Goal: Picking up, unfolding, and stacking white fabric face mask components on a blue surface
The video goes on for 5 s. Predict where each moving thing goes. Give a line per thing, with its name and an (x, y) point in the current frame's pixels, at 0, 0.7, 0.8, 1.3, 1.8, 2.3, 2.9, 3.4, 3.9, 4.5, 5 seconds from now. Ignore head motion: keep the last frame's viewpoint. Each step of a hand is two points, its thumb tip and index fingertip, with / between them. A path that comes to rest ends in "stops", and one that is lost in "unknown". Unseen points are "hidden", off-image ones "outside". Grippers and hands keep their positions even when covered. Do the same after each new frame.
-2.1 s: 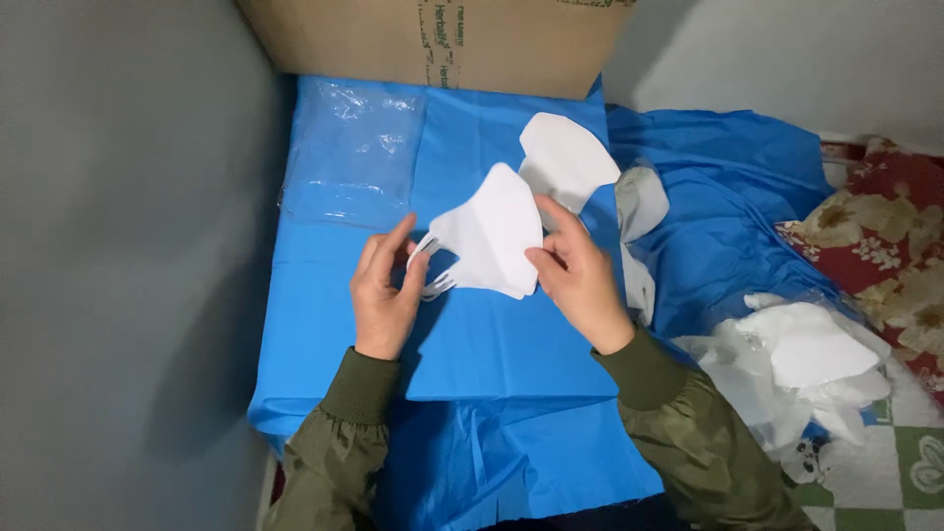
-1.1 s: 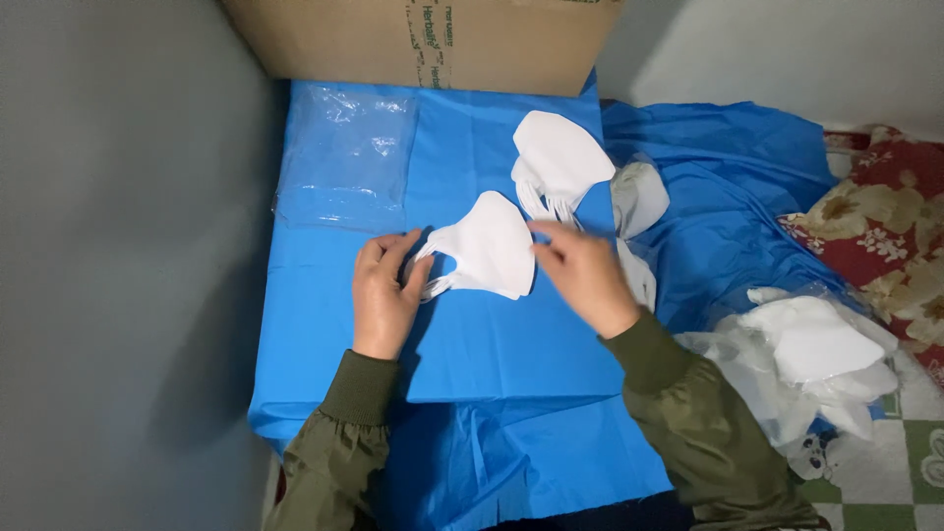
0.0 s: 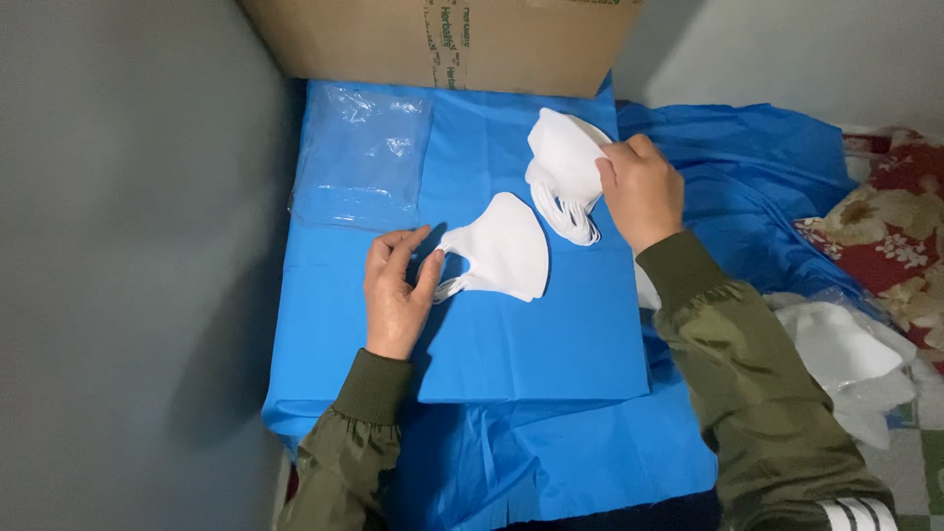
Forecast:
white fabric face mask: (569, 152) (501, 233) (504, 240) (499, 247) (499, 246) (507, 249) (507, 249) (507, 249) hidden hidden hidden
white fabric face mask: hidden (577, 158) (577, 158) (577, 158) (577, 158) (577, 158) (573, 148) (556, 169) (504, 240) stops
left hand: (435, 251)/(426, 227) (442, 263)/(421, 218) (433, 257)/(420, 221) (441, 263)/(439, 234) (434, 266)/(440, 240) (430, 250)/(430, 232) (434, 253)/(428, 232) (443, 264)/(425, 217) (437, 257)/(427, 222) (455, 268)/(444, 232) (429, 264)/(441, 237)
right hand: (599, 161)/(606, 151) (545, 257)/(542, 212) (550, 261)/(553, 215) (541, 264)/(537, 231) (543, 263)/(535, 235) (596, 180)/(614, 139) (593, 178)/(613, 124) (601, 181)/(602, 172) (549, 263)/(552, 218) (541, 264)/(533, 234) (540, 263)/(530, 237)

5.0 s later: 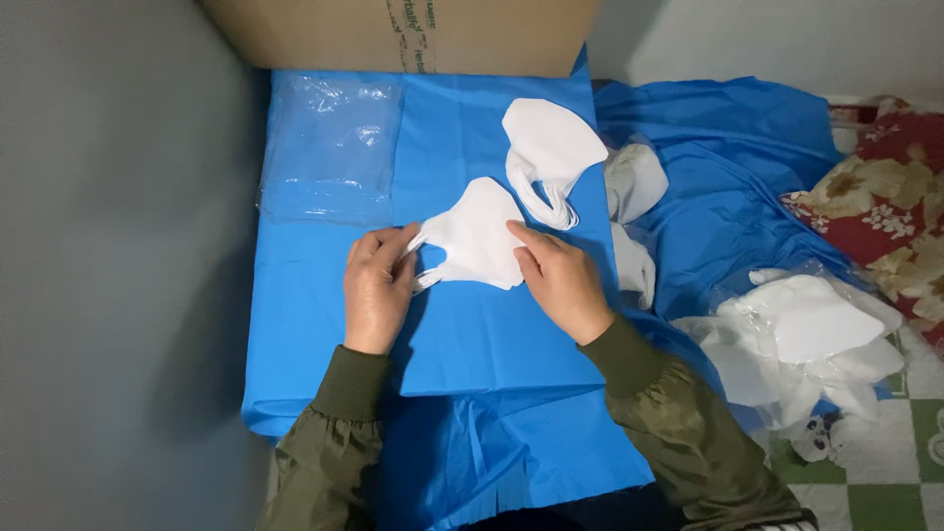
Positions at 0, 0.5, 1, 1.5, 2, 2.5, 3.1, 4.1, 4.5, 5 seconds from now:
white fabric face mask: (553, 142) (553, 142) (545, 133) (539, 132) (470, 225) (469, 233) (463, 245) (463, 245) (463, 245) hidden
white fabric face mask: hidden hidden hidden hidden (550, 141) (550, 141) (550, 141) (545, 136) (473, 185) (479, 227)
left hand: (405, 256)/(416, 228) (416, 249)/(406, 220) (417, 245)/(409, 218) (419, 249)/(402, 212) (411, 250)/(401, 217) (419, 255)/(417, 225) (414, 241)/(401, 220) (411, 242)/(401, 221) (406, 259)/(366, 194) (406, 245)/(399, 218)
right hand: (520, 250)/(508, 223) (575, 160)/(591, 112) (563, 162)/(582, 108) (586, 134)/(586, 126) (526, 245)/(531, 200) (522, 249)/(518, 216) (571, 180)/(574, 149) (569, 150)/(580, 114) (527, 187)/(518, 175) (529, 236)/(526, 197)

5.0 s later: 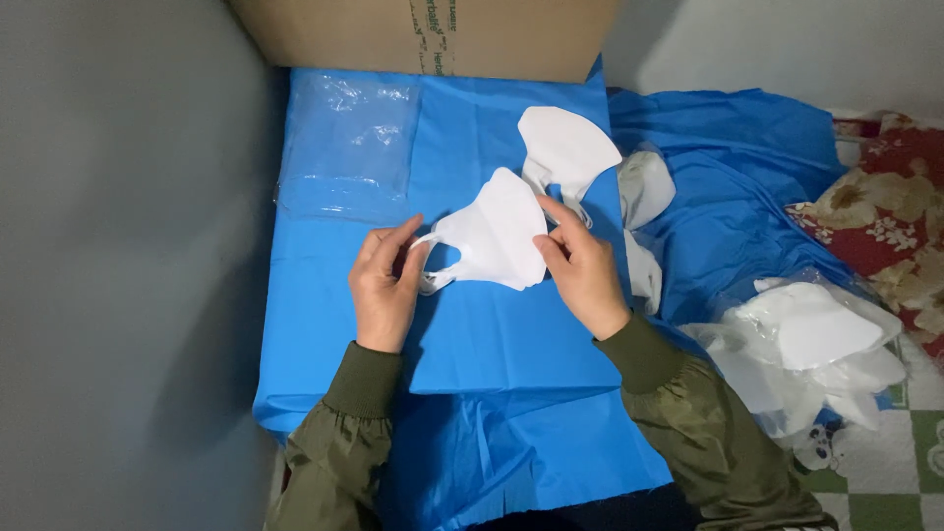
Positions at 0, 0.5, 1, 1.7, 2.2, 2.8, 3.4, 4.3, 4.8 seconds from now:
white fabric face mask: (568, 148) (568, 148) (568, 148) (568, 148) (562, 139) (474, 209) (493, 226) stops
left hand: (423, 245)/(417, 218) (440, 253)/(431, 225) (429, 254)/(430, 225) (428, 241)/(422, 219) (425, 239)/(420, 218) (440, 260)/(383, 194) (421, 241)/(419, 215) (423, 250)/(426, 227) (433, 243)/(420, 221)
right hand: (544, 239)/(542, 201) (531, 242)/(519, 214) (537, 239)/(526, 215) (585, 152)/(612, 120) (585, 157)/(606, 119) (530, 221)/(528, 201) (543, 240)/(542, 207) (535, 246)/(520, 229) (590, 157)/(612, 112)

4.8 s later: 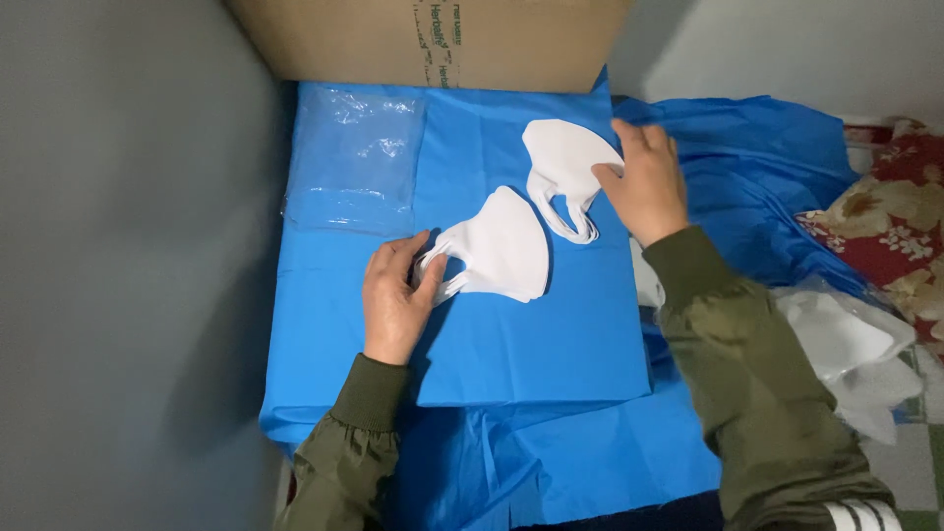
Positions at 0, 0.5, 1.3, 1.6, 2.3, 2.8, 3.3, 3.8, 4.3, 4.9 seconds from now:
white fabric face mask: (569, 159) (569, 156) (494, 186) (498, 224) (499, 244) (497, 247) (502, 246) (502, 246) (502, 246) hidden
white fabric face mask: hidden hidden (570, 158) (570, 158) (570, 158) (570, 158) (570, 158) (564, 157) (556, 145) (498, 229)
left hand: (440, 256)/(427, 234) (440, 255)/(428, 233) (445, 278)/(397, 207) (430, 265)/(407, 223) (447, 266)/(442, 234) (436, 265)/(432, 235) (435, 258)/(423, 229) (436, 257)/(424, 229) (440, 261)/(422, 223) (424, 257)/(402, 216)
right hand: (597, 169)/(618, 124) (598, 162)/(606, 134) (554, 205)/(548, 177) (546, 244)/(548, 198) (543, 264)/(533, 233) (545, 264)/(534, 237) (586, 169)/(604, 126) (584, 174)/(604, 134) (600, 152)/(604, 149) (554, 245)/(555, 203)

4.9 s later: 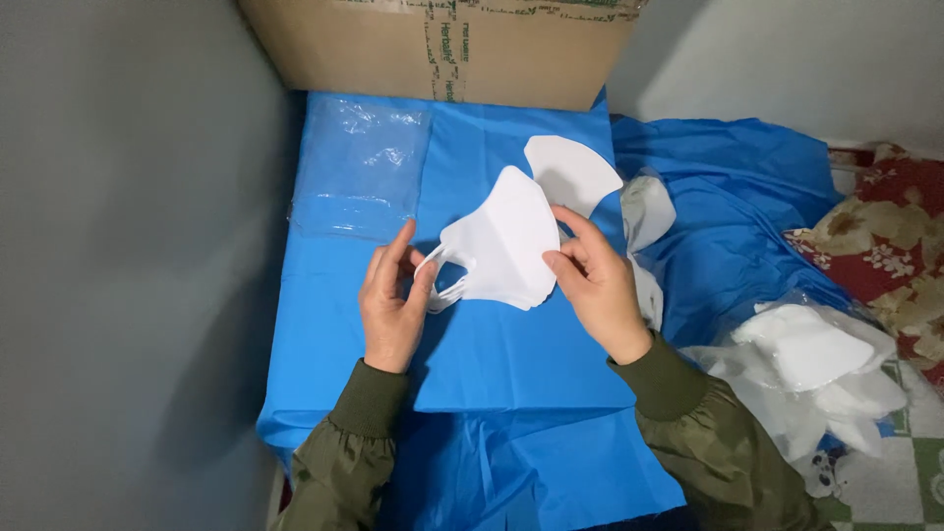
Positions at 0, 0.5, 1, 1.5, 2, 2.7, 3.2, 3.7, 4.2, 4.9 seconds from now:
white fabric face mask: (572, 173) (572, 173) (572, 173) (572, 173) (572, 173) (570, 154) (493, 229) (502, 251) (504, 247) (500, 253)
left hand: (429, 264)/(409, 223) (433, 265)/(432, 242) (436, 274)/(442, 243) (439, 267)/(436, 241) (439, 263)/(433, 239) (441, 264)/(430, 232) (437, 268)/(417, 227) (434, 263)/(433, 240) stops
right hand: (555, 255)/(556, 215) (548, 267)/(541, 235) (541, 268)/(530, 244) (569, 226)/(567, 205) (584, 191)/(610, 149) (610, 156)/(619, 154) (544, 252)/(544, 206) (553, 271)/(547, 238) (555, 269)/(547, 241) (540, 279)/(528, 253)

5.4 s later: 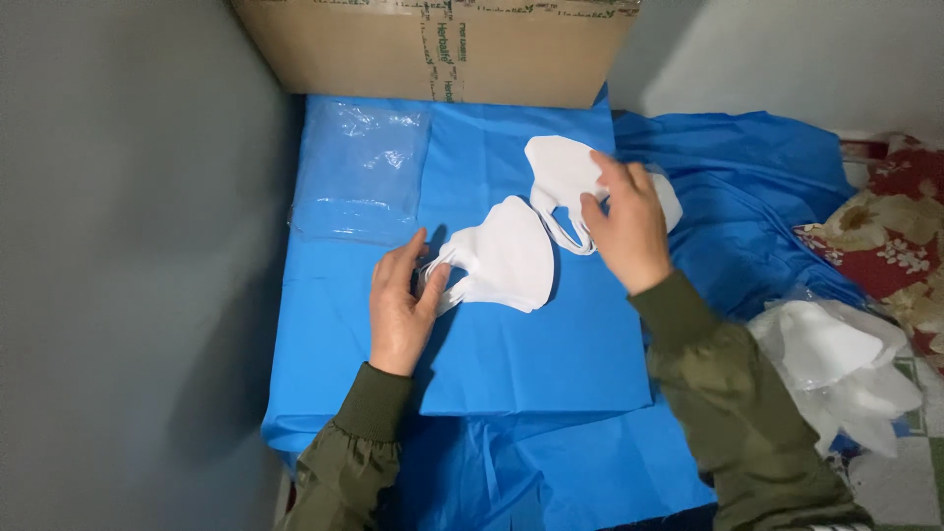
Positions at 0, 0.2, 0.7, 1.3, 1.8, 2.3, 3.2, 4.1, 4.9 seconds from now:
white fabric face mask: (568, 174) (568, 174) (568, 174) (568, 169) (476, 235) (504, 249) stops
left hand: (444, 267)/(424, 232) (442, 268)/(420, 233) (441, 266)/(423, 233) (440, 266)/(424, 233) (453, 283)/(404, 223) (437, 266)/(435, 239) (435, 272)/(442, 242) (443, 269)/(431, 239) (446, 269)/(434, 240)
right hand: (588, 198)/(595, 155) (585, 186)/(615, 130) (586, 187)/(606, 145) (603, 167)/(612, 163) (529, 254)/(525, 231) (553, 268)/(559, 227) (539, 275)/(533, 252) (588, 193)/(607, 144) (602, 177)/(602, 148)

